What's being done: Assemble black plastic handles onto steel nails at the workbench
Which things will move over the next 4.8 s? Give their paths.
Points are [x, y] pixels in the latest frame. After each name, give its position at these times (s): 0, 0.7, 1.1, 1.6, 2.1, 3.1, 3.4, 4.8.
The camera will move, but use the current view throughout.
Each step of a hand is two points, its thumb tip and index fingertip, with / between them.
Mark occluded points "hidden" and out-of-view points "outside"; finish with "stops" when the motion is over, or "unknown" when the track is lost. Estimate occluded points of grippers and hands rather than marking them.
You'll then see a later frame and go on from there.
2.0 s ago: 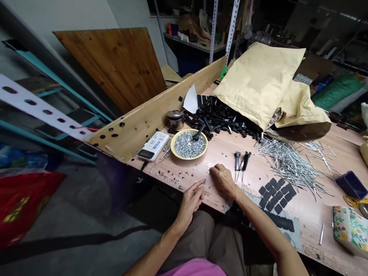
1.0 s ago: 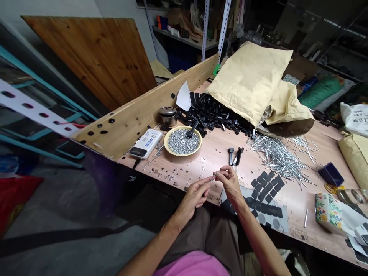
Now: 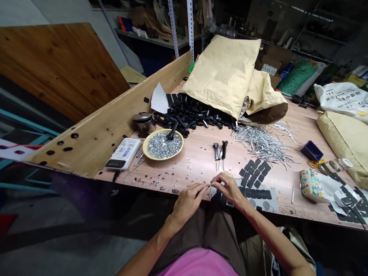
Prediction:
black plastic handle with steel nail: [207, 186] [211, 184] [211, 183] [213, 184] [201, 168] [198, 182] [224, 196] [237, 191]
left hand: [206, 189]/[212, 186] [216, 185]/[219, 182] [216, 183]/[219, 180] [220, 183]/[222, 182] [208, 168]/[207, 166] [205, 181]/[205, 178] [228, 195]/[228, 194] [235, 193]/[240, 192]
right hand: [211, 182]/[209, 186] [221, 176]/[216, 179] [220, 177]/[216, 177] [222, 182]/[220, 181] [232, 185]/[230, 184] [203, 228]/[202, 233] [232, 188]/[226, 188] [243, 191]/[237, 192]

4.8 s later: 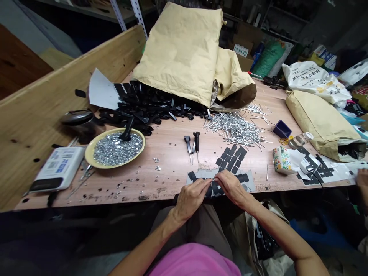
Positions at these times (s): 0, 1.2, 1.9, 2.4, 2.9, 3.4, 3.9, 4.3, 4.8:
black plastic handle with steel nail: [210, 181] [210, 180] [211, 179] [211, 173] [211, 172] [211, 171] [213, 174] [216, 178] [217, 174]
left hand: [208, 184]/[214, 181] [213, 180]/[219, 177] [214, 180]/[218, 182] [209, 178]/[215, 169] unknown
right hand: [215, 181]/[211, 182] [222, 172]/[213, 174] [219, 176]/[212, 176] [217, 169]/[214, 177] [217, 166]/[216, 170] [217, 164]/[213, 167] [218, 172]/[214, 171] [221, 178]/[219, 179] [221, 173]/[220, 176]

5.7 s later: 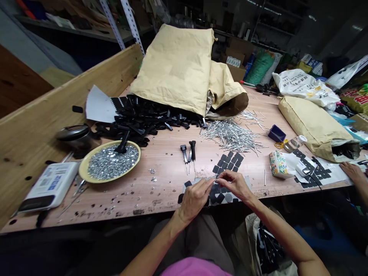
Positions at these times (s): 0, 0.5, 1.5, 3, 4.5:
black plastic handle with steel nail: [213, 181] [212, 179] [209, 175] [209, 185] hidden
black plastic handle with steel nail: [193, 150] [193, 150] [193, 150] [193, 150] [198, 181]
left hand: [211, 184]/[217, 180] [211, 183]/[215, 180] [209, 175]/[214, 175] [216, 170]/[217, 169] [210, 165]/[205, 164]
right hand: [216, 180]/[217, 183] [216, 179]/[215, 182] [213, 167]/[215, 171] [214, 177]/[209, 178] [244, 159]/[243, 161]

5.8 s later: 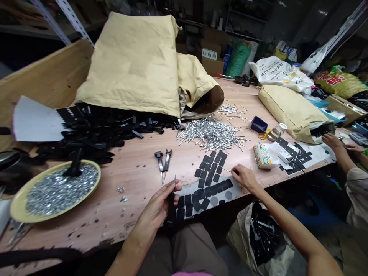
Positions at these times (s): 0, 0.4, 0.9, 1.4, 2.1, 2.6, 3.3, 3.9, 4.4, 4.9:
black plastic handle with steel nail: [171, 205] [136, 221] [64, 240] [57, 238] [93, 212] [119, 212] [119, 213] [132, 202] [129, 209] [168, 185]
left hand: [179, 183]/[178, 182] [150, 191]/[152, 191] [87, 215]/[94, 218] [79, 215]/[94, 212] [107, 206]/[132, 193] [129, 209]/[145, 199] [131, 209]/[147, 201] [136, 206]/[150, 194] [147, 196]/[157, 191] [169, 181]/[173, 179]
right hand: [234, 174]/[233, 176] [235, 191]/[235, 191] [126, 182]/[127, 184] [128, 179]/[126, 183] [112, 196]/[120, 196] [126, 207]/[136, 205] [127, 205]/[137, 204] [137, 196]/[146, 198] [155, 177]/[166, 192] [181, 182]/[179, 183]

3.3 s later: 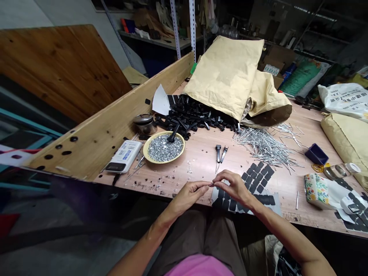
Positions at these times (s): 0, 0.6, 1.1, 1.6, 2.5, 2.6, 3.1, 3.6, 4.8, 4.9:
black plastic handle with steel nail: [206, 186] [212, 182] [211, 186] [232, 180] hidden hidden hidden hidden hidden hidden
black plastic handle with steel nail: [224, 154] [224, 154] [224, 154] [224, 154] [231, 156] [229, 156] [228, 177] [227, 192] [172, 180] [173, 180]
left hand: [209, 186]/[214, 186] [210, 186]/[216, 181] [220, 182]/[223, 181] [232, 178]/[232, 176] [238, 158]/[233, 159] [236, 157]/[235, 159] [240, 170]/[229, 164] [240, 179]/[234, 180] [177, 175]/[182, 171] [178, 175]/[182, 171]
right hand: [214, 183]/[212, 185] [216, 179]/[215, 183] [227, 170]/[226, 185] [240, 182]/[235, 183] [274, 176]/[272, 179] [267, 181]/[265, 185] [264, 184]/[263, 187] [301, 214]/[297, 212] [196, 160]/[194, 162] [195, 160]/[193, 163]

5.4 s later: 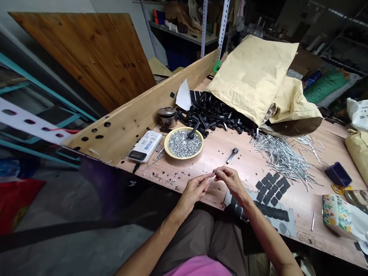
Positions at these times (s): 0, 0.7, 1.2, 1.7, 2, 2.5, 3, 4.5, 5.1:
black plastic handle with steel nail: [209, 177] [217, 190] [229, 188] [230, 194] [232, 195] [233, 202] [254, 204] hidden hidden
black plastic handle with steel nail: [232, 155] [232, 155] [232, 155] [232, 155] [232, 155] [232, 155] [232, 155] [237, 188] [240, 193]
left hand: [213, 179]/[215, 174] [223, 191]/[228, 187] [224, 191]/[233, 186] [234, 196]/[237, 194] [238, 198]/[240, 197] [245, 187]/[242, 182] [256, 187]/[254, 188] [252, 180]/[246, 174] [258, 184]/[249, 184]
right hand: [216, 171]/[213, 173] [231, 188]/[225, 186] [237, 188]/[231, 189] [243, 193]/[237, 194] [246, 194]/[239, 195] [247, 189]/[241, 192] [257, 195]/[247, 191] [273, 196]/[268, 198] [280, 190]/[276, 192]

